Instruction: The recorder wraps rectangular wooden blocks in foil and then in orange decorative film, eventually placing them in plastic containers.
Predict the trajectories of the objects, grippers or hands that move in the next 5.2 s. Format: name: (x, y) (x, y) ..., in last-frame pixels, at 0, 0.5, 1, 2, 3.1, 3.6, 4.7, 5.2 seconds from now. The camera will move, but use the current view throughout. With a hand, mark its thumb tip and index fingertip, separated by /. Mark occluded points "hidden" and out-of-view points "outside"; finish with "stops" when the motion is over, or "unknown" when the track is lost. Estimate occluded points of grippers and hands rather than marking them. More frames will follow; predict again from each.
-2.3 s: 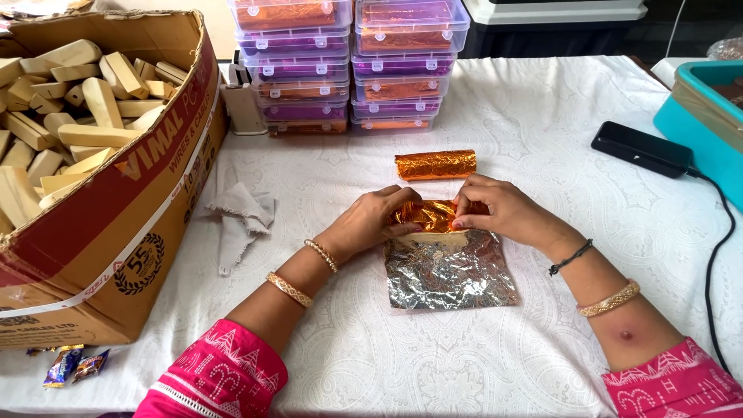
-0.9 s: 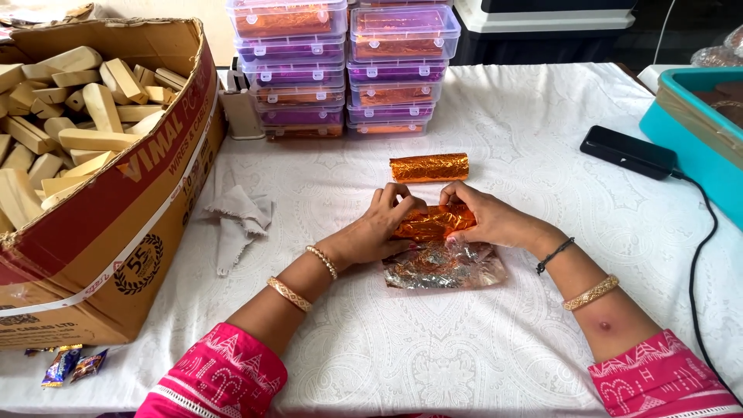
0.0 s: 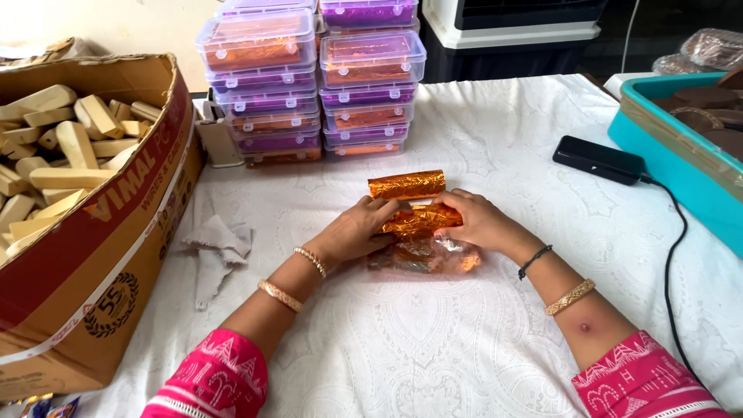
left hand: (395, 244)/(408, 211) (393, 240)/(405, 209) (391, 242)/(405, 206) (401, 237)/(404, 208) (418, 276)/(412, 264) (417, 257)/(419, 242) (400, 217)/(394, 208) (395, 211)/(393, 204)
right hand: (434, 234)/(434, 205) (443, 232)/(441, 199) (427, 261)/(434, 253) (419, 253)/(433, 249) (438, 219)/(444, 213) (434, 215)/(444, 213) (433, 211)/(445, 206) (433, 210)/(438, 206)

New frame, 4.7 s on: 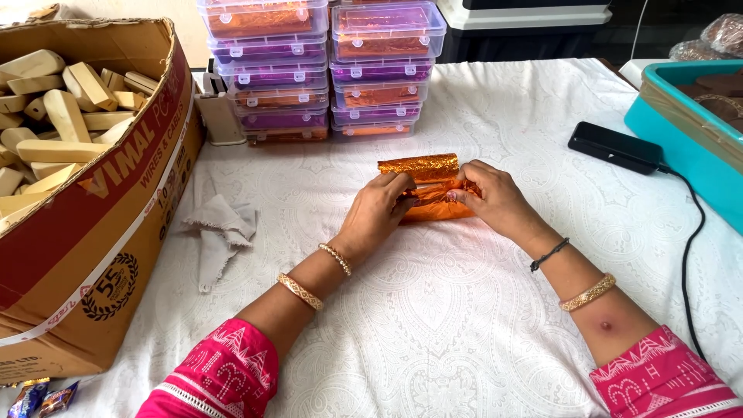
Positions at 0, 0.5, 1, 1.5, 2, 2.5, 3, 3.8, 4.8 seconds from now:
orange foil-wrapped wooden block: (432, 204) (430, 205) (427, 208) (428, 206) (439, 208) (437, 205) (436, 203) (479, 183) (476, 184)
left hand: (414, 201)/(409, 192) (409, 195)/(408, 187) (395, 188)/(400, 182) (423, 223)/(440, 203) (422, 218)/(436, 199) (425, 217)/(423, 194) (412, 212)/(417, 187) (458, 189)/(446, 181) (477, 184)/(452, 173)
right hand: (448, 196)/(461, 191) (448, 194)/(454, 190) (448, 192)/(438, 193) (449, 194)/(436, 194) (464, 189)/(448, 192) (451, 222)/(442, 191) (456, 211)/(443, 187) (507, 168)/(507, 160) (502, 162)/(512, 172)

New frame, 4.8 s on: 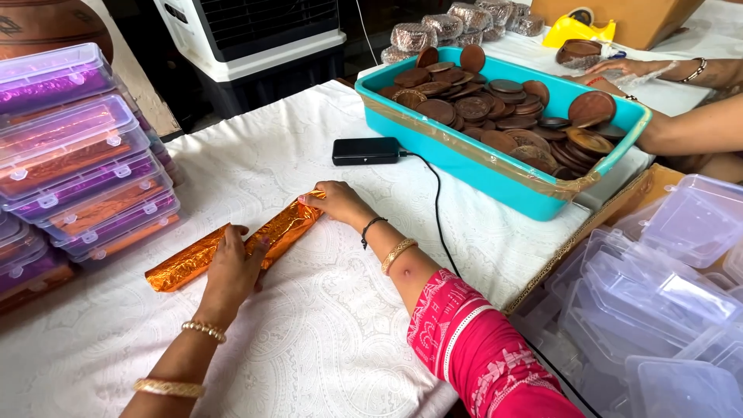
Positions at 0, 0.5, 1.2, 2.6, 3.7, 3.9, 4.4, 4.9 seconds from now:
clear hinged plastic container: hidden hidden hidden hidden hidden hidden (683, 282) (648, 251)
clear hinged plastic container: hidden hidden hidden outside outside (698, 271) (588, 327) (588, 327)
left hand: (269, 238)/(248, 235) (271, 349)/(265, 312) (263, 365)/(257, 330) (259, 360)/(256, 324) (262, 359)/(263, 318) stops
right hand: (296, 199)/(315, 200) (312, 175)/(330, 174) (274, 239)/(281, 233) (718, 270)/outside outside (710, 273)/(727, 222) (645, 261)/(632, 244) (651, 260)/(671, 229)

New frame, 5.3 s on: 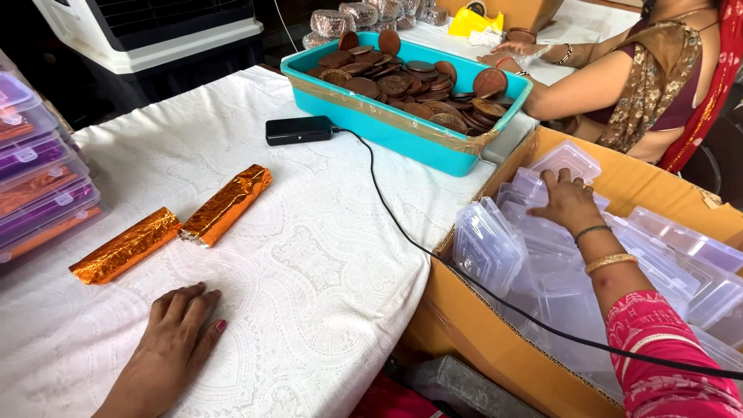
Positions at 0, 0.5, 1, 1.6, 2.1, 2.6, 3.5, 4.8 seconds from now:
clear hinged plastic container: (546, 195) (540, 120) (384, 249) (311, 295) (250, 287) (186, 293) (200, 288) (187, 296)
white wiping cloth: hidden hidden outside outside outside outside outside (143, 266)
left hand: (222, 328)/(218, 293) (221, 328)/(223, 297) (301, 362)/(268, 292) (285, 354)/(262, 316) (229, 331)/(206, 300) (222, 323)/(200, 287) outside (199, 357)/(124, 265)
right hand: (529, 215)/(547, 179) (571, 114)/(578, 107) (430, 273)/(407, 220) (505, 289)/(459, 230) outside/(397, 346) (246, 245)/(249, 222) (167, 190)/(174, 189) (179, 278)/(156, 260)

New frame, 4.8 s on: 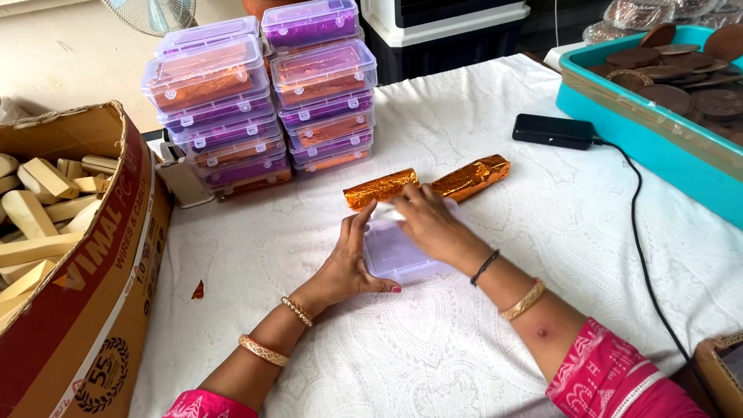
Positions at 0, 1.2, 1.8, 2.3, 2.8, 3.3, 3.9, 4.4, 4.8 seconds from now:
clear hinged plastic container: (409, 246) (385, 195) (384, 185) (357, 166) (388, 197) (417, 248) (420, 239) (401, 227) (400, 228)
white wiping cloth: (389, 209) (449, 139) (400, 184) (367, 245) (463, 176) (401, 201) (435, 189) (420, 200) (438, 204)
left hand: (399, 298)/(374, 203) (379, 242)/(338, 192) (351, 220)/(364, 203) (330, 216)/(341, 189) (379, 246)/(361, 197) (405, 305)/(397, 231) (397, 277)/(389, 229) (370, 238)/(354, 202) (371, 244)/(348, 192)
right hand: (401, 228)/(390, 207) (452, 150)/(436, 143) (395, 207)/(409, 181) (367, 246)/(362, 233) (481, 161)/(465, 150) (406, 213)/(409, 196) (441, 190)/(440, 172) (420, 228)/(417, 192) (440, 230)/(428, 196)

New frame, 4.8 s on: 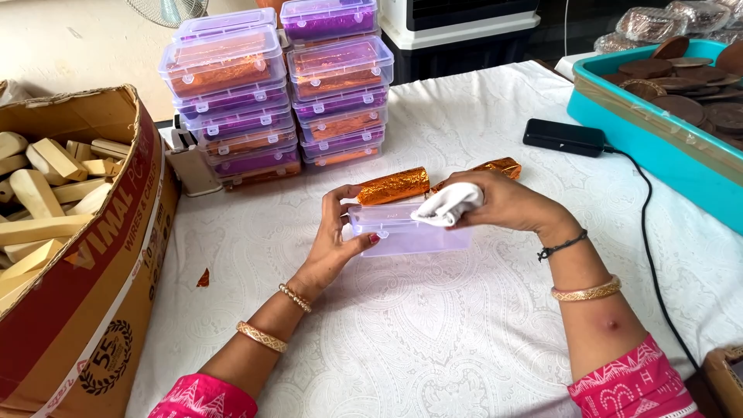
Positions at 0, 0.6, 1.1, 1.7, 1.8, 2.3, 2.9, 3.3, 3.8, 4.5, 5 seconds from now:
clear hinged plastic container: (409, 228) (409, 234) (433, 227) (427, 253) (423, 253) (413, 235) (400, 224) (395, 218) (402, 225) stops
white wiping cloth: (448, 204) (454, 212) (494, 138) (388, 207) (381, 211) (393, 217) (395, 275) (423, 255) (427, 191) (302, 182) (179, 235)
left hand: (379, 242)/(357, 190) (384, 254)/(358, 184) (375, 240)/(377, 184) (386, 256)/(382, 198) (385, 254)/(376, 198) (380, 242)/(364, 187) (368, 236)/(353, 189) (362, 229)/(347, 186) (372, 227)/(351, 186) (299, 192)/(306, 182) (252, 203)/(244, 183)
right hand: (448, 232)/(437, 197) (457, 241)/(439, 205) (470, 153)/(474, 132) (404, 221)/(394, 185) (393, 235)/(386, 192) (410, 225)/(405, 206) (402, 270)/(391, 263) (432, 262)/(429, 256) (424, 196)/(422, 185) (429, 176)/(427, 164) (462, 153)/(463, 147)

